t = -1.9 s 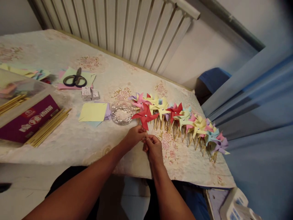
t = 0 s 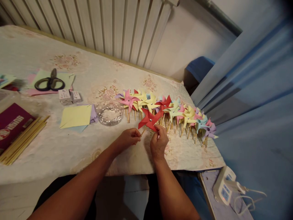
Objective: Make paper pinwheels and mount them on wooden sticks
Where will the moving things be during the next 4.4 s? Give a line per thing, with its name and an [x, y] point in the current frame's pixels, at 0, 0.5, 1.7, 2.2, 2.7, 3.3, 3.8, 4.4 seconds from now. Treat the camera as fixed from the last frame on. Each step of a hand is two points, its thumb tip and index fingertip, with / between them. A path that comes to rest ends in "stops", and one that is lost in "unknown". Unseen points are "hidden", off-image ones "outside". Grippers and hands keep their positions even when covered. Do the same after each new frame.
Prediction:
right hand: [158, 133]/[154, 126] [155, 134]/[150, 127] [163, 132]/[161, 123] [158, 134]/[154, 127] [153, 134]/[148, 128] [155, 132]/[152, 127] [165, 132]/[163, 122] [160, 133]/[155, 127]

